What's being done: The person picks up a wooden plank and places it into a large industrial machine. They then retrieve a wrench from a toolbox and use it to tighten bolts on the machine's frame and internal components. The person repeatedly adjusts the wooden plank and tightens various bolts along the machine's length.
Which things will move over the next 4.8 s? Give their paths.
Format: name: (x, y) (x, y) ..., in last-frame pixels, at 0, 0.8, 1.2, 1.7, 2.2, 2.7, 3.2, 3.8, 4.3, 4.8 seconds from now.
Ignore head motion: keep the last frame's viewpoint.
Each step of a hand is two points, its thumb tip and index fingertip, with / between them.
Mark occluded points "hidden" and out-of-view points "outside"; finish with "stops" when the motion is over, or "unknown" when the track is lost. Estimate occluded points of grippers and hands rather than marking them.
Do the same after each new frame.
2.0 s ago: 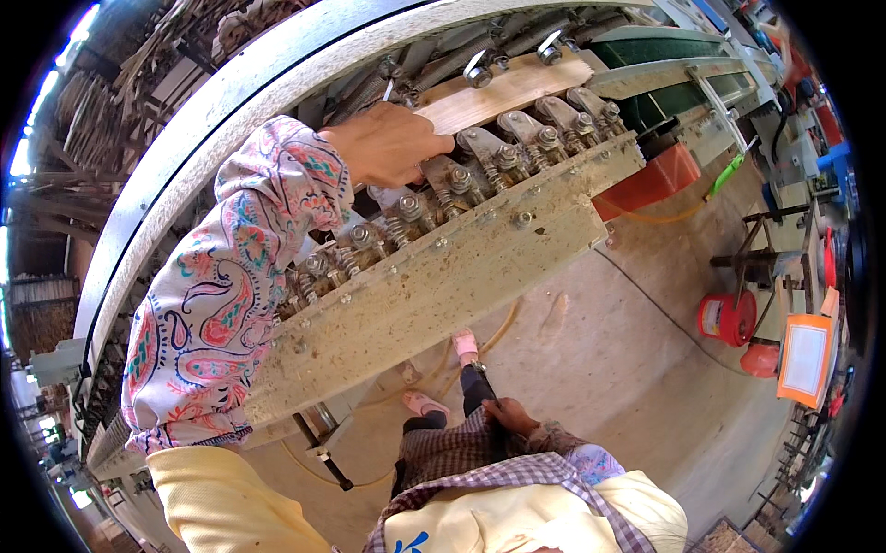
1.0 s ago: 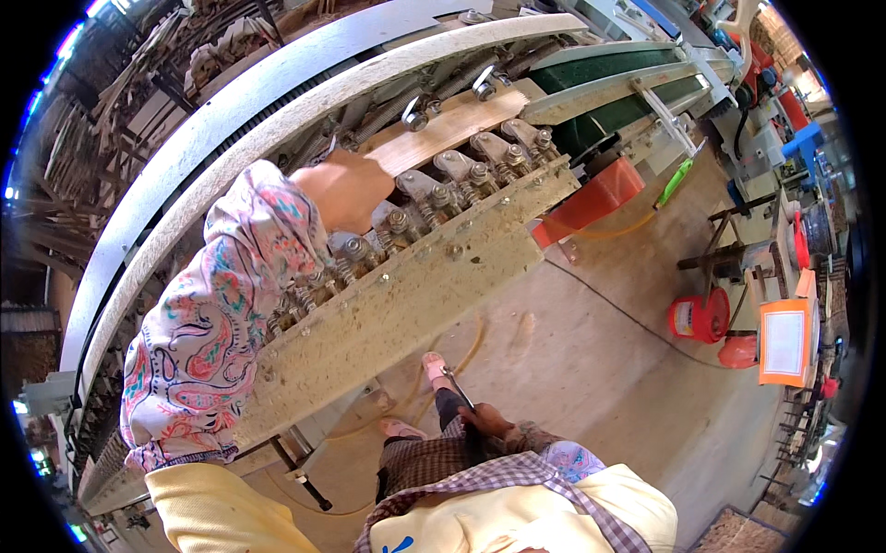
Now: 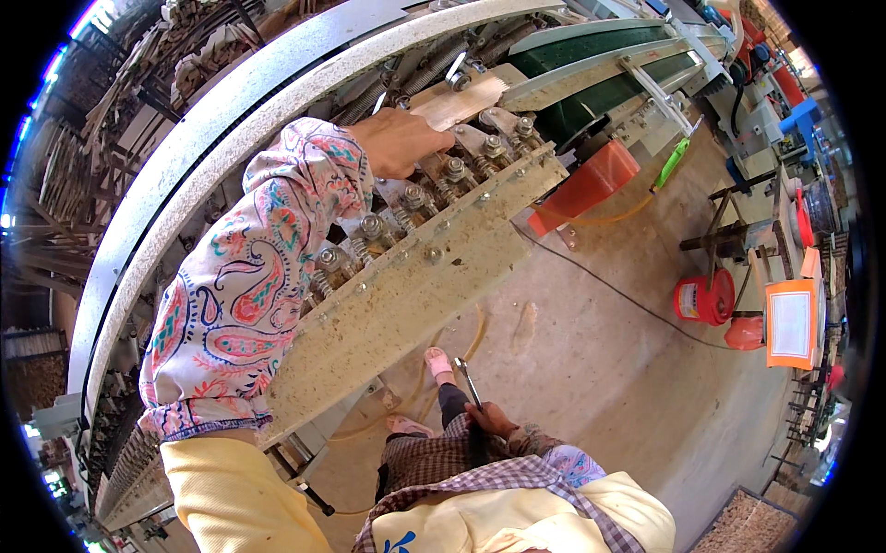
light wooden plank: (440, 108) (452, 103) (452, 94) (338, 168) stops
metal ratchet wrench: (471, 386) hidden hidden (456, 388) (368, 489) (372, 484) (362, 499) (357, 502) (376, 484) (388, 456)
left hand: (415, 165)/(433, 144) (435, 139)/(458, 129) (435, 125)/(439, 117) (254, 380)/(247, 342) (335, 513)/(324, 502) (315, 489)/(316, 477) (329, 505)/(325, 493) (318, 464)/(318, 455) (310, 471)/(318, 462) (298, 468)/(322, 457)
right hand: (467, 406)/(468, 420) (463, 403)/(461, 416) (466, 405)/(468, 417) (471, 400)/(476, 395) (400, 485)/(413, 476) (394, 491)/(409, 486) (386, 503)/(412, 501) (377, 507)/(404, 510) (394, 493)/(408, 480) (405, 459)/(411, 447)

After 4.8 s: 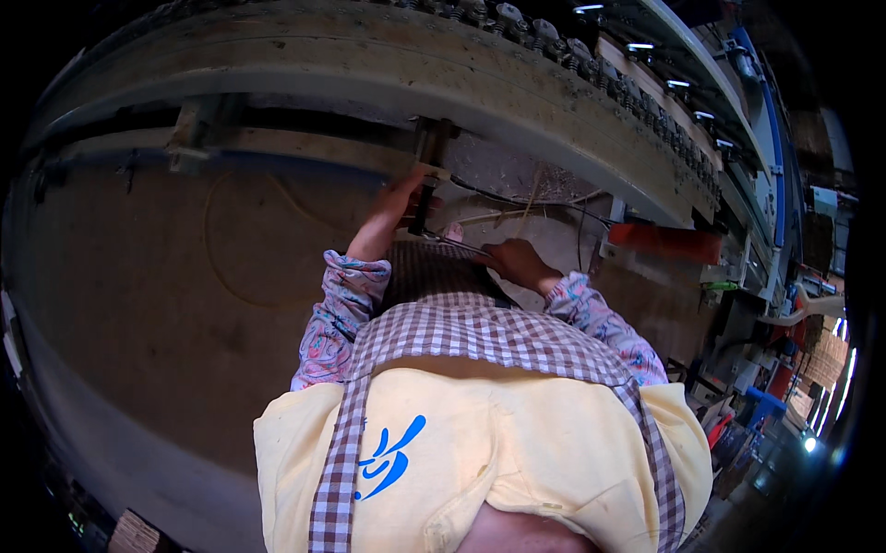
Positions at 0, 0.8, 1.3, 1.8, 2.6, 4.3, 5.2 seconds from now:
metal ratchet wrench: (461, 246) (486, 200) (473, 194) (446, 197) (403, 205) (426, 205) (425, 221)
left hand: (421, 169)/(435, 187) (425, 175)/(431, 183) (422, 192)/(415, 179) (410, 192)/(407, 182) (413, 170)/(418, 174) (400, 189)/(406, 192) (403, 198)/(403, 198)
right hand: (482, 260)/(487, 256) (512, 221)/(517, 229) (503, 216)/(521, 216) (476, 224)/(482, 216) (433, 215)/(442, 216) (445, 215)/(449, 211) (452, 222)/(449, 206)

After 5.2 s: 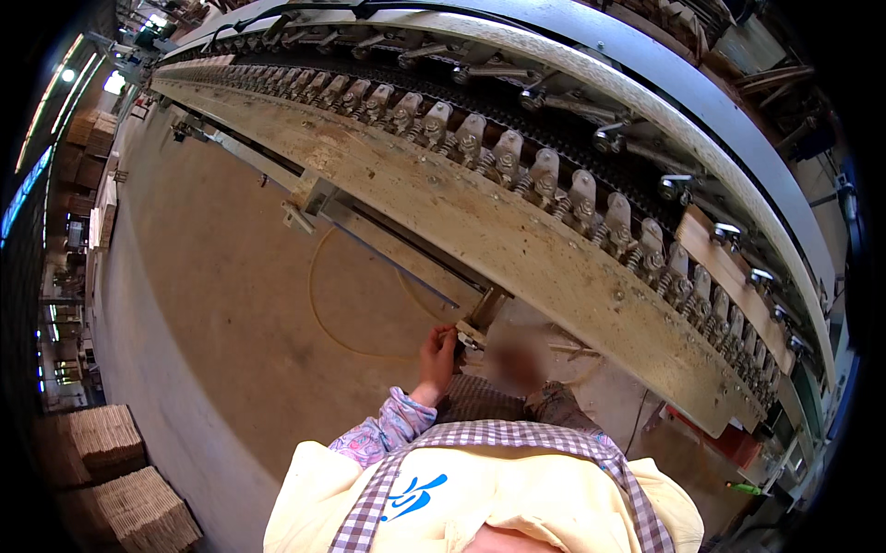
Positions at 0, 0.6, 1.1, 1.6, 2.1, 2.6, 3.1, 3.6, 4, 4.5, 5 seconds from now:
metal ratchet wrench: (479, 348) (560, 401) (486, 365) (417, 328) (358, 302) (228, 280) (221, 278) (242, 274) (239, 276) (241, 263) (240, 282)
left hand: (454, 331)/(457, 329) (471, 330)/(470, 324) (482, 346)/(488, 323) (357, 423)/(374, 424) (309, 376)/(317, 379) (227, 264)/(240, 268) (217, 258)/(222, 266) (236, 256)/(241, 261) (234, 257)/(238, 263) (235, 243)/(242, 250) (231, 265)/(239, 267)
right hand: (501, 358)/(506, 343) (555, 406)/(565, 417) (510, 394)/(525, 405) (430, 356)/(438, 343) (356, 308)/(371, 302) (233, 291)/(246, 294) (362, 258)/(384, 252) (387, 236)/(374, 233) (389, 232)/(378, 235) (358, 220)/(374, 227) (349, 214)/(368, 228)

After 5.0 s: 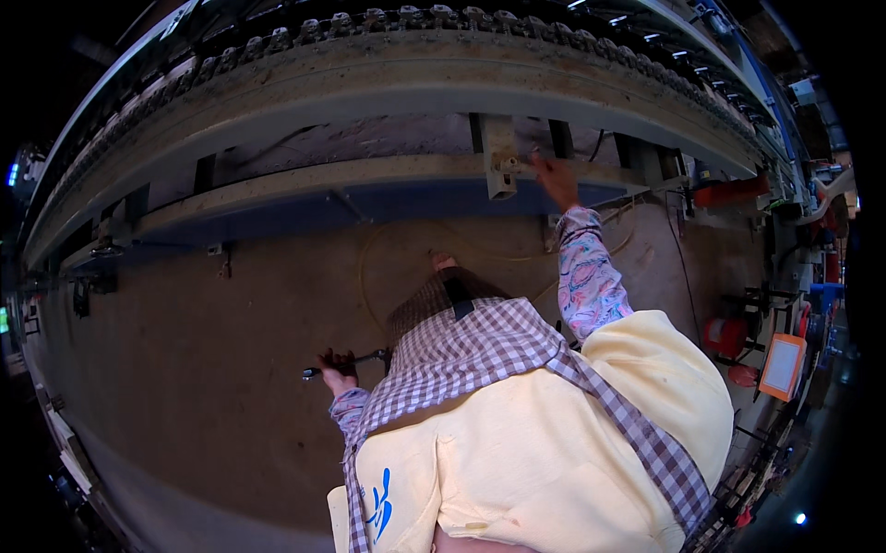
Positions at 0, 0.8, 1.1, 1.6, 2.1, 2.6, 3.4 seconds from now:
metal ratchet wrench: (345, 364) (346, 364) (336, 368) (254, 410) (161, 396) (126, 394) (57, 233)
left hand: (313, 355)/(328, 349) (333, 355)/(349, 348) (319, 358)/(335, 348) (234, 400)/(245, 389) (153, 393)/(159, 378) (130, 401)/(139, 395) (66, 316)/(69, 312)
right hand: (533, 157)/(537, 169) (519, 246)/(522, 240) (415, 259)/(429, 261) (295, 320)/(312, 315) (163, 389)/(171, 384) (124, 388)/(129, 381) (60, 254)/(62, 253)

